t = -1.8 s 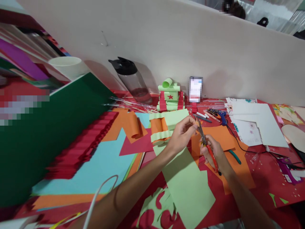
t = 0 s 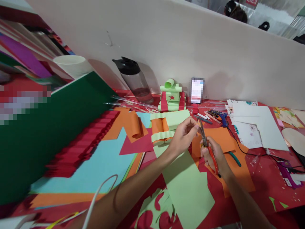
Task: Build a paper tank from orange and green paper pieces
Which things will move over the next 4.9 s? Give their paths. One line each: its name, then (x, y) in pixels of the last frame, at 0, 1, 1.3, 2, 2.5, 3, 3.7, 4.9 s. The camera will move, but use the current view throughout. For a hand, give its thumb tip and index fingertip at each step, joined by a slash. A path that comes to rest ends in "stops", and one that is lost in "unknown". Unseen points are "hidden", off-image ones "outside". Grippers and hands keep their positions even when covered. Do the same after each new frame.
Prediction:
left hand: (202, 124)/(197, 130) (202, 126)/(197, 131) (202, 125)/(197, 131) (200, 125)/(197, 132) (203, 127)/(195, 134) (203, 128)/(195, 134) (202, 127)/(196, 134) (198, 130)/(195, 134)

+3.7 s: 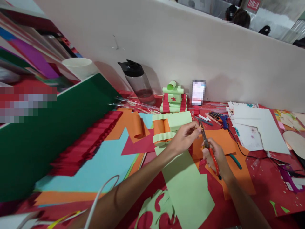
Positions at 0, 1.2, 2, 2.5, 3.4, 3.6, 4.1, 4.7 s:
scissors with red and yellow handles: (206, 143) (207, 144) (207, 144) (207, 144) (217, 136) (218, 136) (219, 136) (216, 137)
small orange paper star: (201, 128) (198, 131) (197, 130) (197, 130) (206, 142) (206, 142) (211, 140) (205, 138)
left hand: (203, 129)/(197, 135) (199, 131)/(196, 136) (197, 131)/(193, 135) (196, 131)/(193, 136) (207, 143)/(203, 147) (206, 141)/(203, 145) (208, 144)/(211, 143) (205, 138)/(203, 141)
right hand: (201, 148)/(203, 148) (202, 149)/(202, 147) (202, 148)/(203, 149) (201, 148)/(203, 148) (206, 143)/(212, 137) (207, 142)/(212, 137) (208, 143)/(213, 137) (207, 144)/(210, 138)

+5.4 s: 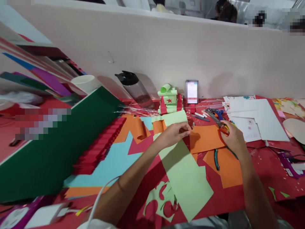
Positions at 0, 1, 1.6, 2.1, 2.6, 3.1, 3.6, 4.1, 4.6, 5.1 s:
scissors with red and yellow handles: (221, 125) (243, 131) stops
small orange paper star: (192, 132) hidden (177, 150) stops
rectangular orange paper sheet: (208, 138) (208, 138) (189, 127) (211, 156) (210, 155) (219, 165) (217, 167) (214, 164) (212, 162) (211, 150)
light green pen: hidden hidden hidden (192, 132) (192, 132) (195, 131) (204, 125) (211, 123) (210, 121) (204, 130)
left hand: (192, 132)/(190, 134) (191, 142)/(190, 141) (170, 134)/(173, 131) (188, 160)/(193, 160) (182, 165)/(192, 165) (182, 170)/(191, 170) (185, 173)/(193, 175) (186, 170)/(194, 171) (187, 166)/(194, 169) (191, 153)/(194, 151)
right hand: (222, 131)/(219, 122) (244, 135)/(242, 130) (217, 136)/(219, 131) (220, 140)/(217, 132) unknown

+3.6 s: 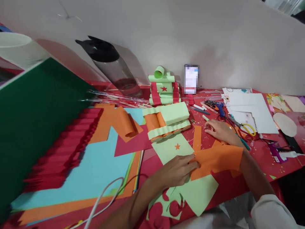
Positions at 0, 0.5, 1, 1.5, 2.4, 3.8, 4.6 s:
rectangular orange paper sheet: (217, 159) (215, 157) (214, 155) (213, 144) (213, 143) (209, 143) (206, 146)
light green pen: (207, 120) (215, 118) (217, 116) (211, 126) (205, 141) (204, 128) (207, 128)
left hand: (188, 169)/(197, 169) (188, 165)/(197, 166) (190, 162)/(198, 164) (194, 148)/(197, 146) (196, 153)/(199, 145) (198, 156)/(200, 155) (195, 157)/(197, 156)
right hand: (206, 129)/(205, 128) (213, 125)/(208, 124) (215, 121)/(210, 119) (211, 128)/(206, 123) (202, 143)/(206, 142) (202, 126)/(198, 124) (200, 131)/(201, 133)

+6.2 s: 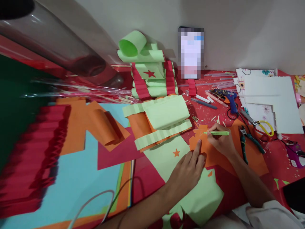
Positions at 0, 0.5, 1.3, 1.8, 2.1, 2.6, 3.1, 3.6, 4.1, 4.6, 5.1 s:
rectangular orange paper sheet: (212, 151) (212, 151) (212, 151) (212, 151) (212, 151) (212, 151) (212, 151) (212, 151) (212, 151) (213, 147) (213, 160)
light green pen: (217, 133) (213, 135) (215, 132) (217, 134) (218, 133) (227, 144) (224, 153) (225, 161) (228, 148) stops
left hand: (200, 161)/(200, 160) (200, 161)/(201, 158) (200, 161)/(201, 158) (200, 161)/(201, 159) (200, 161)/(201, 158) (199, 151)/(196, 152) (199, 151)/(195, 150) (197, 150)/(192, 152) (189, 145)/(194, 136) (198, 137)/(201, 129) (200, 144)/(201, 140)
right hand: (208, 134)/(210, 135) (204, 135)/(205, 135) (206, 133)/(207, 133) (207, 136)/(209, 137) (208, 133)/(210, 133) (215, 136)/(217, 137) (209, 144)/(213, 143) (206, 148)/(206, 146) (221, 126)/(206, 122) (212, 130)/(206, 125) (253, 127)/(251, 120)

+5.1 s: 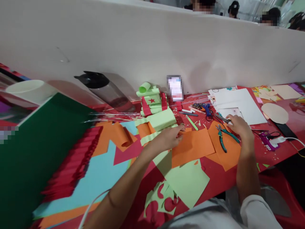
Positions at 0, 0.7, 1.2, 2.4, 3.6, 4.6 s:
scissors with red and yellow handles: (227, 121) (228, 122) (226, 108) (212, 113) (194, 128) (193, 127)
rectangular orange paper sheet: (193, 147) (192, 110) (191, 113) (183, 118) (157, 99) (157, 101)
left hand: (182, 137)/(183, 136) (184, 120)/(183, 120) (180, 116)/(181, 123) (183, 125)/(179, 136) (175, 115)/(176, 126) (176, 116)/(179, 126)
right hand: (227, 124)/(225, 119) (234, 127)/(227, 121) (221, 113)/(223, 106) (203, 116)/(210, 113) (190, 133)/(186, 126) (189, 134)/(188, 128)

